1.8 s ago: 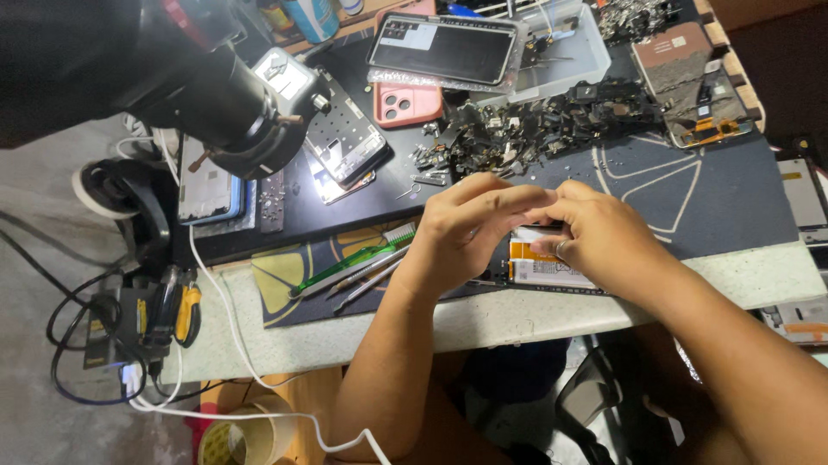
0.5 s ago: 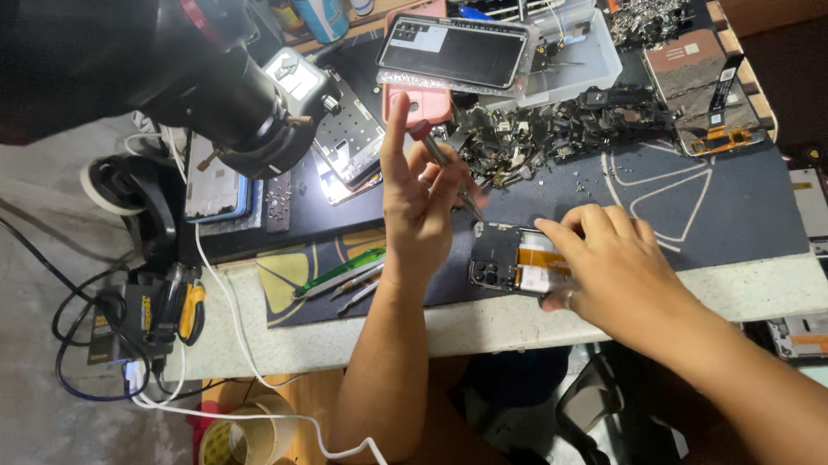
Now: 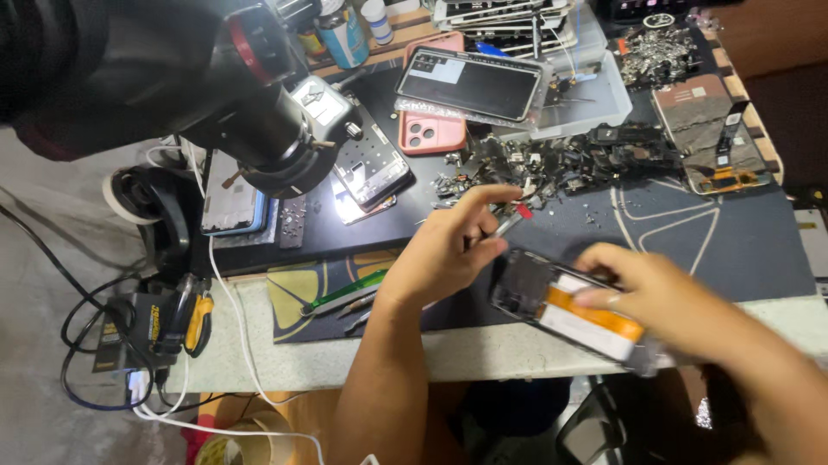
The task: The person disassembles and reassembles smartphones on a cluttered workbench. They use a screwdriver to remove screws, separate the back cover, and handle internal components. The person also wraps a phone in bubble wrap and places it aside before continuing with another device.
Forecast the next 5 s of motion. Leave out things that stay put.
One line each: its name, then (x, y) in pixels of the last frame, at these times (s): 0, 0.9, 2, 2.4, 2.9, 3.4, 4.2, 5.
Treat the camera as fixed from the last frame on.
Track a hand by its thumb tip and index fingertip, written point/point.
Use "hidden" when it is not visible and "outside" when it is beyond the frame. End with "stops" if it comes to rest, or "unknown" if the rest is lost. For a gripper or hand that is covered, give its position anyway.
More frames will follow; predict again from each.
black smartphone with white battery and orange flex cable: (576, 311) (692, 135) (640, 125) (659, 130) (663, 148) (667, 121) (650, 103) (659, 120)
dark gray phone back cover: (468, 84) (468, 84) (494, 27) (574, 73) (631, 99) (600, 72) (645, 99) (659, 120)
silver screwdriver with red cap: (502, 229) (525, 254) stops
left hand: (500, 248)/(514, 193) (535, 287)/(527, 263) (479, 113)/(474, 107) (500, 167)/(453, 107) (566, 203)/(513, 110) (554, 185)/(507, 95) (605, 213)/(558, 132) (563, 203)/(573, 140)
right hand: (573, 306)/(573, 274) (730, 122)/(689, 115) (725, 95)/(647, 82) (658, 120)/(666, 95) (690, 106)/(688, 91) (662, 130)/(672, 96) (716, 93)/(652, 64) (812, 85)/(758, 83)

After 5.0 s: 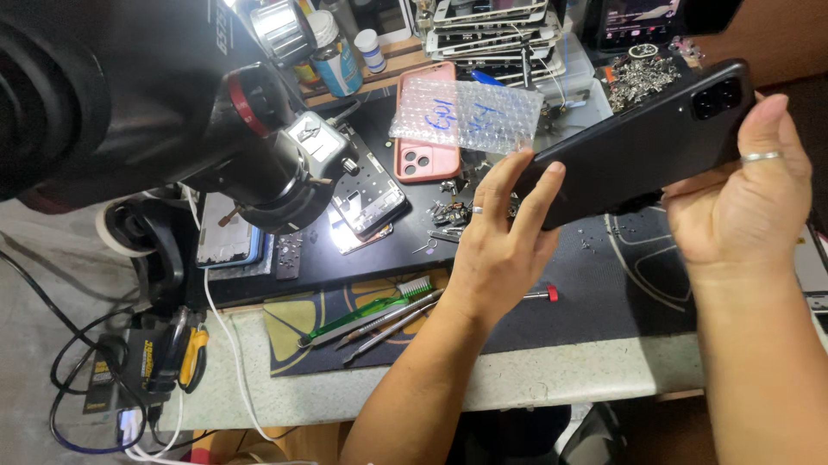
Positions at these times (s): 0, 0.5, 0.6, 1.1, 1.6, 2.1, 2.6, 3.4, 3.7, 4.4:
black smartphone with white battery and orange flex cable: (640, 149) (658, 160) (665, 164) (661, 167) (665, 183) (660, 182) (660, 178) (673, 192) (654, 201) (613, 169)
dark gray phone back cover: (640, 149) (658, 166) (665, 169) (661, 171) (665, 192) (661, 189) (660, 188) (674, 199) (655, 209) hidden
left hand: (550, 226)/(560, 167) (537, 214)/(577, 182) (556, 216)/(568, 174) (541, 207)/(527, 179) (547, 211)/(530, 186) (539, 205)/(521, 170) (542, 211)/(518, 171) (583, 241)/(566, 210) (595, 248)/(579, 211) (601, 268)/(589, 221)
right hand: (779, 118)/(731, 114) (777, 125)/(745, 132) (779, 129)/(746, 135) (791, 151)/(751, 152) (722, 188)/(721, 180) (706, 192)/(724, 185) (711, 189)/(731, 181) (736, 172)/(765, 170) (677, 211)/(713, 191) (657, 157)/(641, 133)

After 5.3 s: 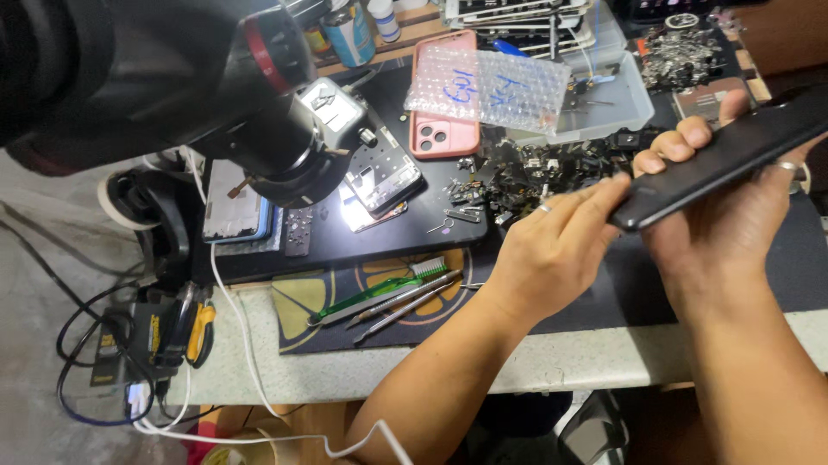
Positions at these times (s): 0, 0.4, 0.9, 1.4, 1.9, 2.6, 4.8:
black smartphone with white battery and orange flex cable: (727, 155) (723, 166) (682, 157) (634, 170) (586, 196) (581, 212) (532, 157)
left hand: (611, 224)/(618, 179) (627, 236)/(626, 185) (628, 220)/(613, 179) (611, 202)/(604, 170) (558, 177)/(556, 167) (533, 172)/(546, 180) (532, 164)/(541, 157)
right hand: (811, 138)/(726, 135) (817, 142)/(727, 127) (729, 161)/(670, 134) (645, 166)/(645, 154) (591, 179)/(611, 156) (617, 171)/(618, 183) (708, 144)/(730, 108)

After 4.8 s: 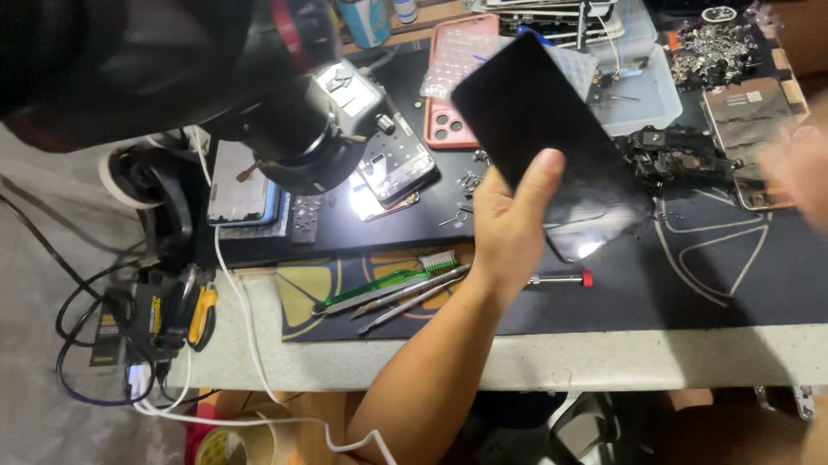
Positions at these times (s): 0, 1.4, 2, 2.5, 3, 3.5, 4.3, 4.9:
black smartphone with white battery and orange flex cable: (552, 147) (533, 136) (572, 140) (592, 156) (613, 164) (609, 198) (633, 251) (639, 231)
bubble wrap pouch with blue writing: (472, 62) (720, 209) (691, 233) (691, 249) (671, 291) (643, 306) (643, 252) (644, 233)
left hand: (553, 156)/(562, 148) (525, 156)/(541, 132) (570, 165)/(571, 152) (602, 190)/(601, 177) (607, 197)/(531, 101) (581, 173)/(547, 113) (642, 240)/(634, 166) (604, 181)/(586, 171)
right hand: (744, 143)/(771, 105) (696, 266)/(784, 154) (653, 305)/(717, 170) (659, 300)/(711, 174) (675, 254)/(667, 239) (643, 256)/(625, 238) (697, 188)/(685, 182) (653, 255)/(642, 227)

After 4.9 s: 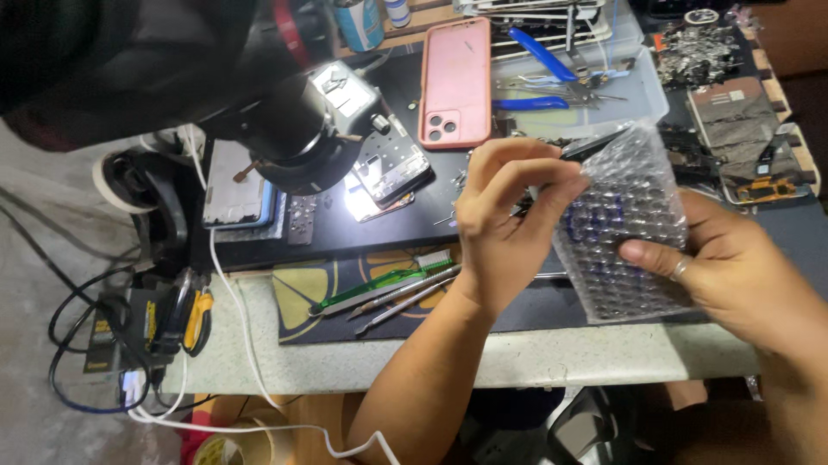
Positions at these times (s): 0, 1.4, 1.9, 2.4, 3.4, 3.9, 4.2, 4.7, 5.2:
left hand: (583, 177)/(565, 168) (565, 180)/(530, 201) (607, 194)/(559, 212) (605, 199)/(551, 215) (603, 193)/(542, 211) stops
right hand: (634, 249)/(624, 222) (756, 326)/(768, 283) unknown

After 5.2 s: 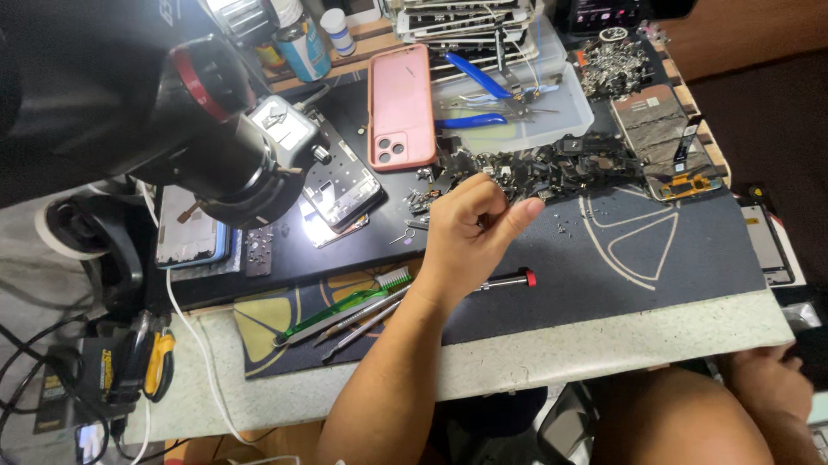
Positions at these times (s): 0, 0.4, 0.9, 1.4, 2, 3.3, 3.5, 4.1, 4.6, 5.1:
dark smartphone with cracked screen: hidden hidden (551, 186) (544, 185) (577, 197) (586, 220) (585, 219) (605, 236) (586, 270) (584, 267)
left hand: (537, 204)/(487, 223) (541, 205)/(490, 224) (479, 174)/(501, 158) (486, 187)/(483, 147) (497, 206)/(486, 134) (509, 235)/(538, 192) (511, 234)/(541, 193) (526, 234)/(552, 180) (511, 232)/(544, 213) (514, 240)/(542, 218)
right hand: (739, 360)/(746, 334) (723, 298)/(729, 259) (580, 287)/(559, 253) (570, 247)/(608, 173) (618, 207)/(636, 217) (566, 268)/(594, 170) (564, 271)/(594, 173) (591, 296)/(608, 184) (577, 326)/(568, 220) (574, 322)/(564, 220)

